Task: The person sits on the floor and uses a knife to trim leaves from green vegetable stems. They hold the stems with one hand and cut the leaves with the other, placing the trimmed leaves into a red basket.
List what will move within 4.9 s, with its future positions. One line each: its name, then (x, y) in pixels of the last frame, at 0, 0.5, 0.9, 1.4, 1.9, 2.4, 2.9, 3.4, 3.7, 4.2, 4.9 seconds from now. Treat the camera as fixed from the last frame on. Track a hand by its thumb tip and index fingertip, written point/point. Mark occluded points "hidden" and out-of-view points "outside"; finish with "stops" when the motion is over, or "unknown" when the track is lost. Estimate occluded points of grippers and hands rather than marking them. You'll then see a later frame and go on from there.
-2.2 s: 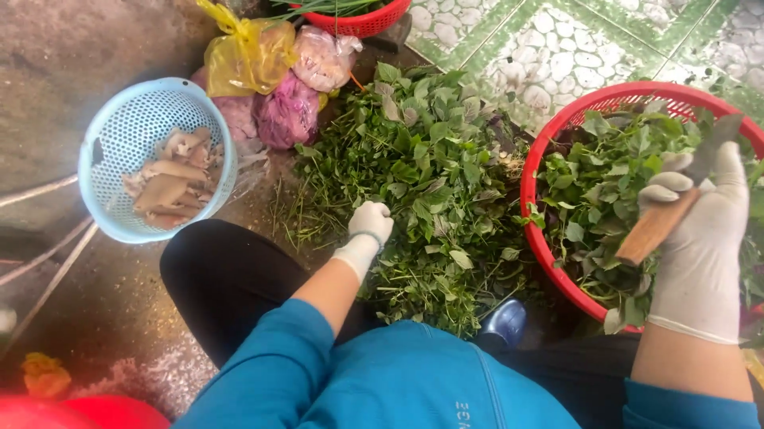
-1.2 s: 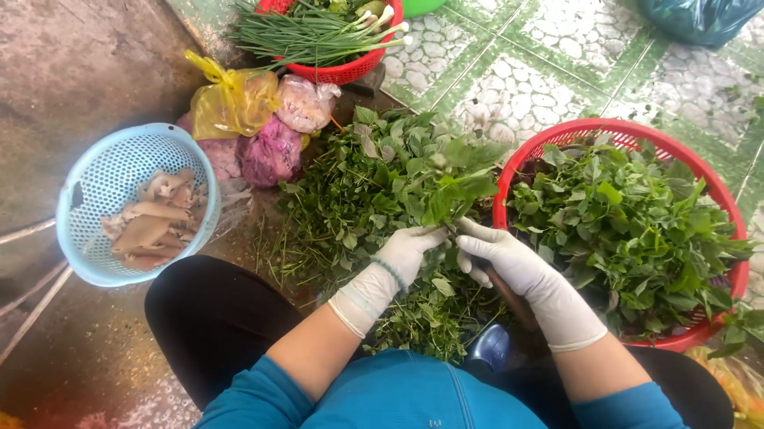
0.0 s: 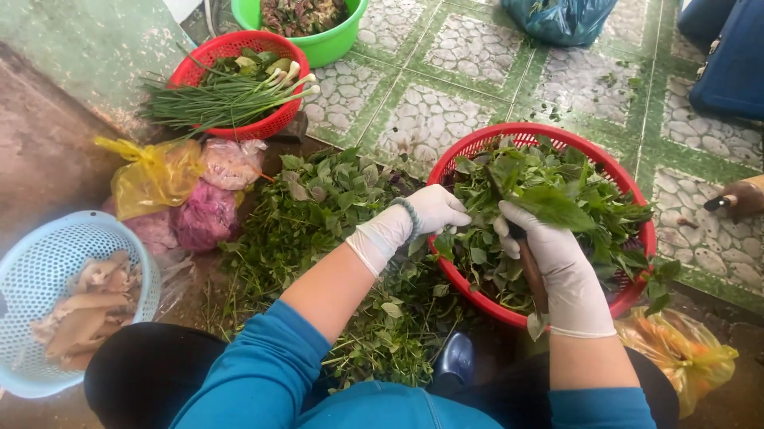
knife with wooden handle: (523, 244) (549, 225) (501, 254) (521, 219) (510, 234) (575, 214) (499, 251) (430, 286) (434, 268) (433, 279) (446, 286)
broad-leaved green sprig: (543, 200) (616, 227) hidden hidden hidden hidden hidden hidden hidden hidden hidden
small leafy green stem: (451, 232) (469, 204) (465, 202) (468, 192) (460, 211) hidden hidden hidden hidden hidden hidden
leafy herb sprig: hidden hidden hidden hidden hidden hidden (374, 291) (385, 274) (376, 252) (385, 241) (413, 230)
left hand: (472, 224)/(469, 215) (474, 179)/(481, 184) (453, 167)/(465, 167) (454, 175)/(459, 176) (464, 192)/(463, 195) (388, 342)/(393, 317) (369, 287)/(367, 278) (383, 266)/(376, 258) (360, 248)/(356, 240) (376, 263)/(377, 259) (399, 264)/(403, 260)
right hand: (503, 204)/(499, 203) (570, 172)/(543, 191) (486, 206)/(488, 183) (493, 203)/(498, 201) (485, 205)/(494, 204) (550, 200)/(554, 183) (454, 235)/(462, 224) (392, 267)/(392, 243) (405, 243)/(409, 249) (416, 228)/(410, 257) (422, 236)/(423, 243)

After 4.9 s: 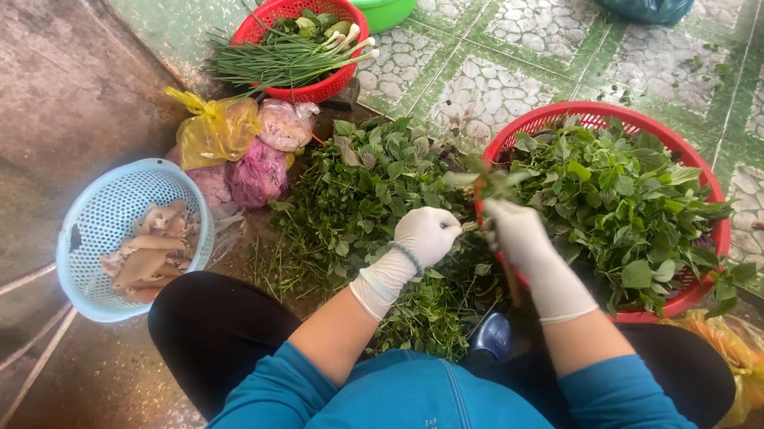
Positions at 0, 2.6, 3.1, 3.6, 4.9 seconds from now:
knife with wooden handle: (504, 256) (688, 243) (760, 271) outside (492, 172)
right hand: (485, 203)/(483, 211) (676, 257)/(684, 248) (738, 303)/(760, 302) outside (476, 184)/(469, 173)

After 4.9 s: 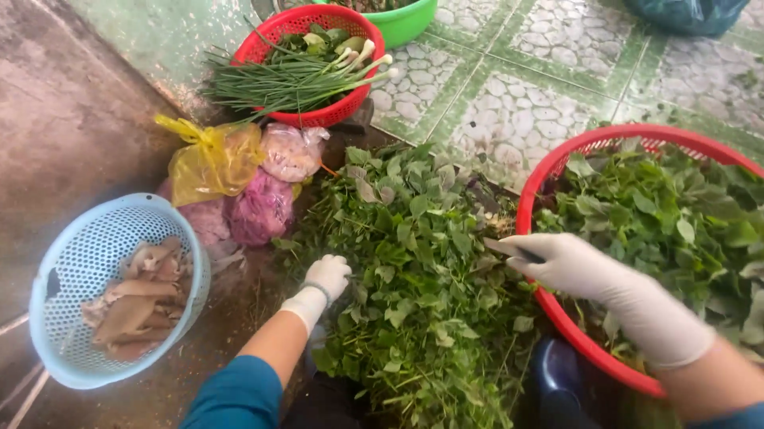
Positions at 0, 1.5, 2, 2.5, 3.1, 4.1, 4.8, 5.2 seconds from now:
knife with wooden handle: (528, 255) (579, 315) (541, 318) (574, 304) (557, 309) (504, 336) (508, 351) (608, 295)
leafy herb sprig: hidden (484, 239) (498, 276) hidden hidden hidden hidden hidden
leafy herb sprig: hidden hidden hidden hidden (401, 244) (449, 270) (460, 287) (471, 410)
left hand: (345, 280)/(347, 279) (473, 256)/(473, 257) (480, 283)/(483, 284) (318, 294)/(320, 299) (380, 288)/(377, 276) (438, 279)/(442, 287) (443, 318)/(444, 320) (474, 399)/(463, 382)
right hand: (508, 271)/(497, 252) (593, 244)/(568, 250) (531, 251)/(528, 266) (581, 252)/(554, 253) (552, 260)/(528, 260) (474, 312)/(488, 345) (467, 324)/(455, 290) (638, 231)/(609, 246)

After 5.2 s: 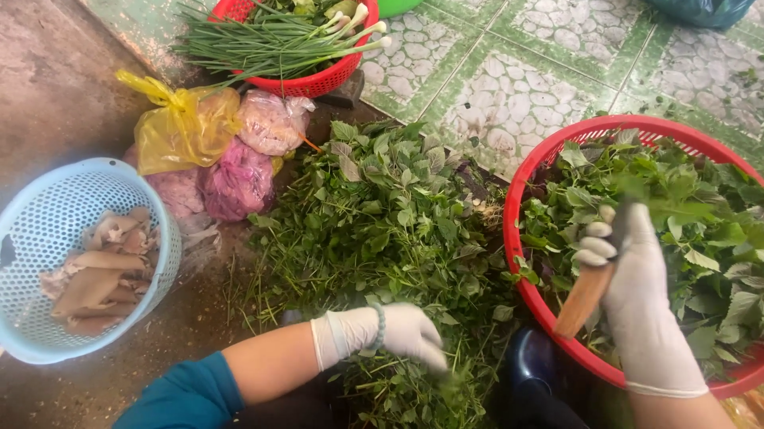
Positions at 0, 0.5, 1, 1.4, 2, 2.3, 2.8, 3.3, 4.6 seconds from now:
knife with wooden handle: (600, 265) (533, 288) (523, 318) (537, 319) (523, 314) (566, 277) (517, 318) (551, 297) (643, 266)
leafy herb sprig: hidden (425, 263) (470, 235) (463, 250) (462, 223) (443, 234) (457, 249) (452, 241) hidden
left hand: (455, 369)/(444, 351) (425, 271)/(411, 269) (452, 285)/(463, 276) (435, 273)/(437, 263) (430, 252)/(440, 247) (432, 249)/(440, 244) (443, 256)/(447, 256) (455, 237)/(457, 232) (432, 273)/(416, 286)
right hand: (639, 197)/(606, 212) (537, 224)/(505, 234) (492, 289)/(468, 256) (498, 259)/(485, 251) (490, 258)/(468, 247) (590, 205)/(562, 227) (468, 274)/(457, 244) (549, 235)/(523, 274) (689, 217)/(661, 220)

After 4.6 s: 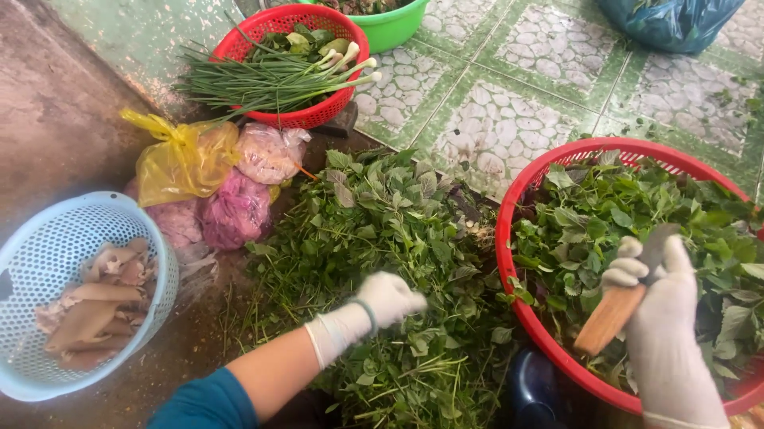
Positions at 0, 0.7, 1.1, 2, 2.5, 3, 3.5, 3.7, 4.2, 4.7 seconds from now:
knife with wooden handle: (629, 286) (515, 325) (501, 339) (518, 334) (522, 309) (518, 306) (681, 299) (566, 330) (543, 323) (523, 324)
long branching herb sprig: (430, 304) (431, 240) (431, 252) (452, 294) (477, 295) (475, 303) (465, 310) (473, 309) (478, 300) (482, 303)
left hand: (424, 297)/(409, 311) (439, 266)/(436, 258) (444, 258)/(447, 271) (466, 257)/(453, 270) (471, 304)/(467, 294) (491, 323)/(486, 310) (484, 302)/(480, 305) (496, 305)/(489, 303) (477, 297)/(471, 292) (481, 303)/(477, 295)
right hand: (668, 237)/(642, 240) (478, 291)/(473, 261) (457, 305)/(457, 305) (463, 308)/(465, 280) (477, 287)/(484, 280) (488, 278)/(500, 275) (637, 256)/(674, 228) (526, 285)/(520, 270) (508, 283)/(510, 281) (486, 294)/(490, 290)

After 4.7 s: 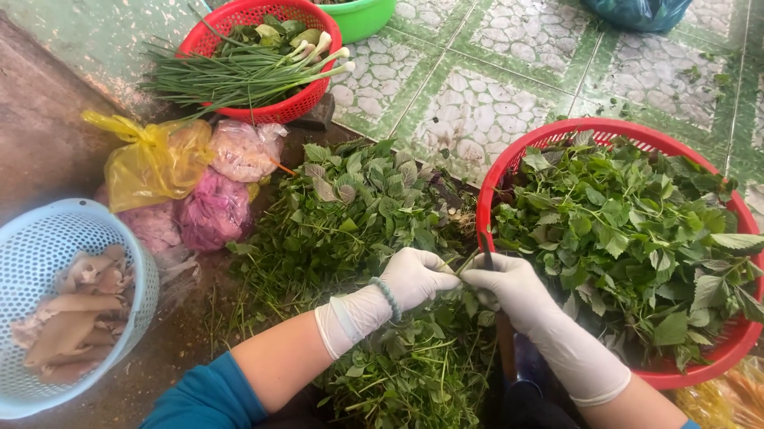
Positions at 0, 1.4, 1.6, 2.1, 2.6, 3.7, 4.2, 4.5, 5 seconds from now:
knife with wooden handle: (498, 304) (496, 306) (493, 312) (566, 251) (498, 324) (544, 289) (589, 251) (493, 268) (451, 296)
long branching herb sprig: (458, 286) (452, 302) (454, 301) (471, 319) (463, 242) (489, 361) hidden hidden hidden
thin herb sprig: hidden hidden hidden hidden hidden hidden hidden (380, 250) (394, 273)
left hand: (458, 286)/(453, 279) (455, 257)/(448, 264) (453, 257)/(449, 265) (452, 259)/(457, 266) (425, 225)/(432, 225) (473, 350)/(486, 350) (385, 276)/(379, 270) (378, 246)/(376, 242) (389, 230)/(388, 231)
right hand: (461, 277)/(465, 273) (449, 284)/(453, 277) (445, 291)/(453, 275) (543, 215)/(552, 215) (506, 248)/(441, 263) (551, 207)/(536, 214) (622, 198)/(569, 204) (477, 254)/(462, 250) (432, 289)/(428, 286)

